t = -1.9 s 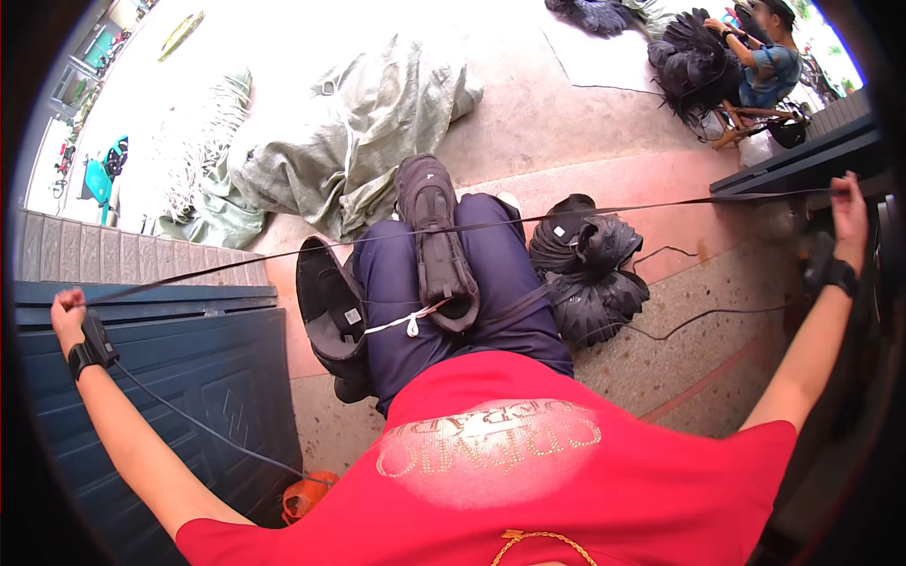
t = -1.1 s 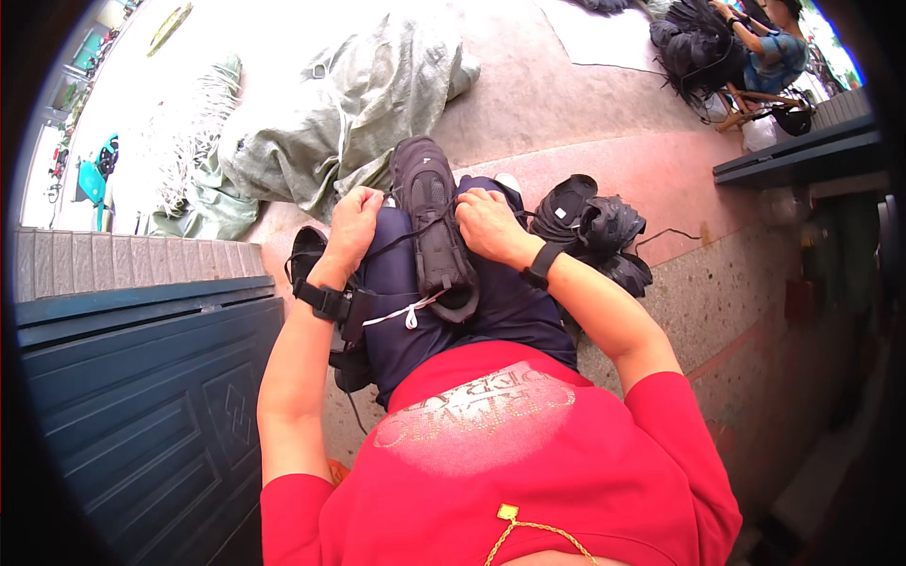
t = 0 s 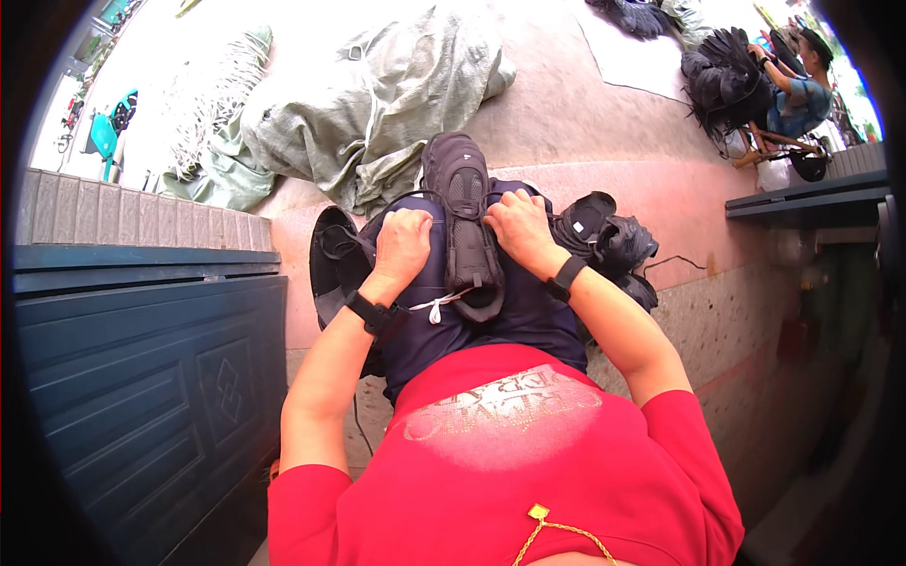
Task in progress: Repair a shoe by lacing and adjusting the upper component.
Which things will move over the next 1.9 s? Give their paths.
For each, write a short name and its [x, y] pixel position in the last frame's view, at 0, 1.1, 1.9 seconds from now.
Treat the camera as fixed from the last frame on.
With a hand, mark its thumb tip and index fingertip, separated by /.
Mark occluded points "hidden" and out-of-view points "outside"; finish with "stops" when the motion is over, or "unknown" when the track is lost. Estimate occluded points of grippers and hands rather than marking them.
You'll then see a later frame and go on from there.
left hand: [431, 221]/[429, 218] [443, 216]/[436, 221] [456, 230]/[446, 222]

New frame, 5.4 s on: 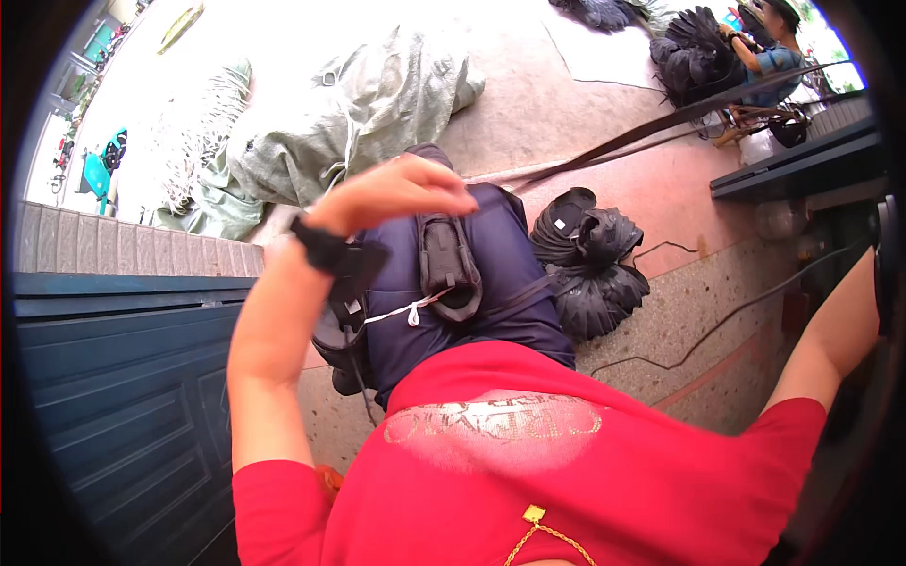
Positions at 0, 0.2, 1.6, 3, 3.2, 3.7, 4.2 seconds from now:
black shoelace: [552, 167] [469, 211] [433, 228] [436, 226] [446, 222] [444, 216] [514, 207]
left hand: [437, 201]/[446, 195] [136, 196]/[134, 207] [408, 238]/[404, 238] [420, 247]/[409, 238] [439, 231]/[431, 222] [441, 203]/[436, 196] [413, 220]/[416, 210]

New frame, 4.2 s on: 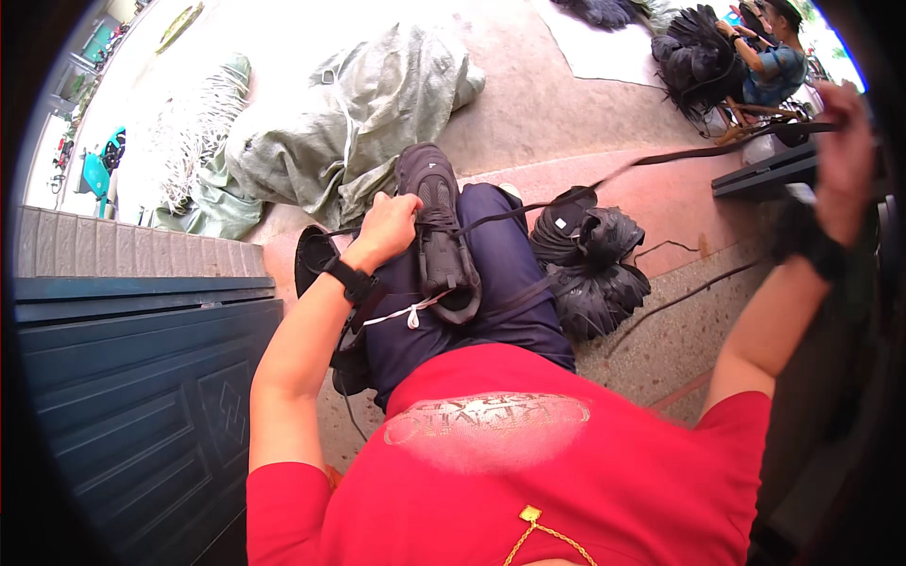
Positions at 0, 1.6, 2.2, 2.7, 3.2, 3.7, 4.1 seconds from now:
black shoelace: [517, 211] [473, 212] [433, 236] stops
left hand: [416, 220]/[419, 211] [253, 146]/[252, 157] [275, 195]/[285, 210] [415, 242]/[419, 247] [409, 247]/[406, 248] [416, 237]/[412, 241] [426, 257]/[409, 248]

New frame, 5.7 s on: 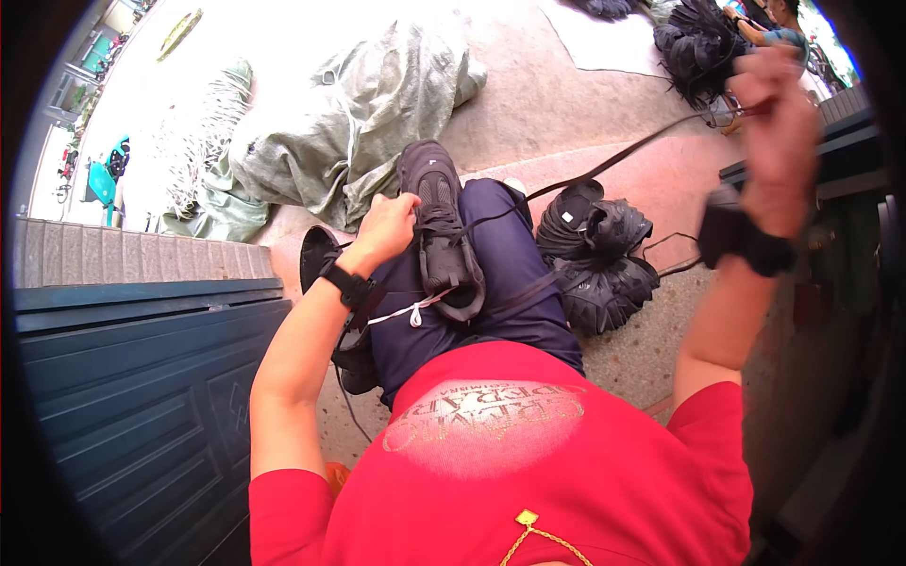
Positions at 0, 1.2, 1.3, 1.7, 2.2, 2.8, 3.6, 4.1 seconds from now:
black shoelace: [510, 209] [524, 206] [521, 213] [475, 214] [419, 239] [438, 226] [421, 220] [445, 225]
left hand: [412, 221]/[416, 208] [415, 224]/[413, 223] [434, 217]/[430, 224] [365, 189]/[368, 213] [168, 216]/[178, 221] [416, 244]/[420, 239] [392, 189]/[398, 201] [424, 246]/[426, 244]

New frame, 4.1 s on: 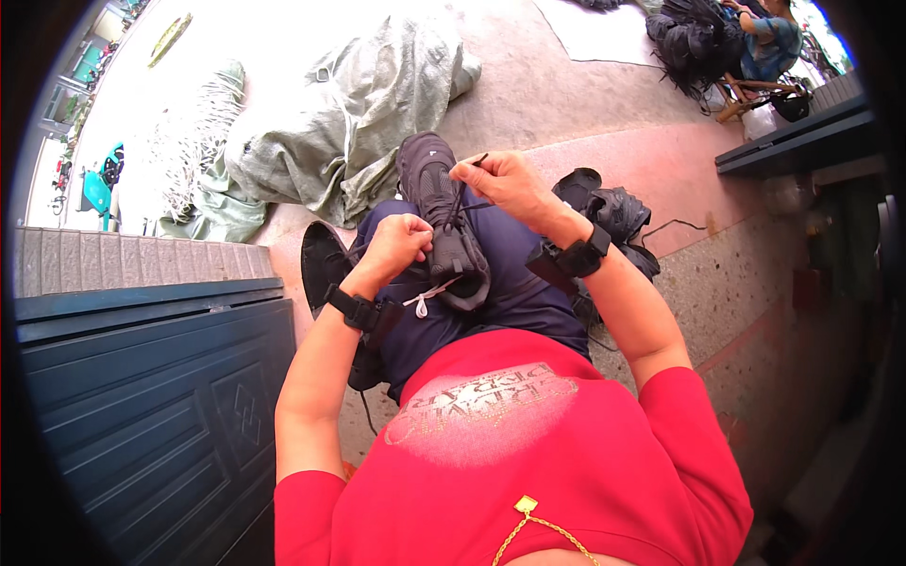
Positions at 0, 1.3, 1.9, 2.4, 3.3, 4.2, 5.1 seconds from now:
black shoelace: [450, 214] [360, 250] [447, 216] [451, 228] [425, 228] [444, 228] [440, 224]
left hand: [429, 236]/[430, 235] [445, 231]/[446, 225] [440, 217]/[439, 219] [170, 251]/[168, 256] [112, 227]/[123, 221] [415, 232]/[412, 225] [419, 232]/[412, 223]
right hand: [458, 170]/[453, 180] [388, 195]/[390, 193] [465, 230]/[465, 219] [739, 232]/[739, 236] [473, 231]/[473, 227] [478, 245]/[478, 230] [466, 227]/[464, 217]

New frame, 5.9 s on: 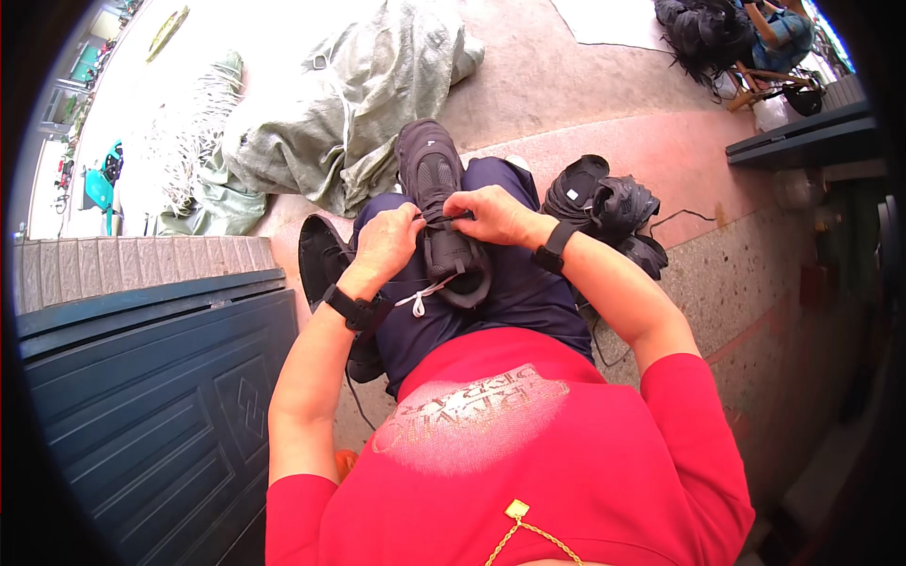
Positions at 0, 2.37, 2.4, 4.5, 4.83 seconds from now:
black shoelace: [437, 221] [449, 225] [449, 225] [455, 208] [457, 202]
left hand: [422, 222]/[414, 218] [135, 209]/[145, 201] [130, 215]/[140, 207] [468, 183]/[460, 159] [462, 171]/[454, 163]
right hand: [461, 224]/[451, 211] [684, 147]/[677, 145] [690, 146]/[683, 142] [472, 238]/[473, 231] [514, 159]/[506, 157]

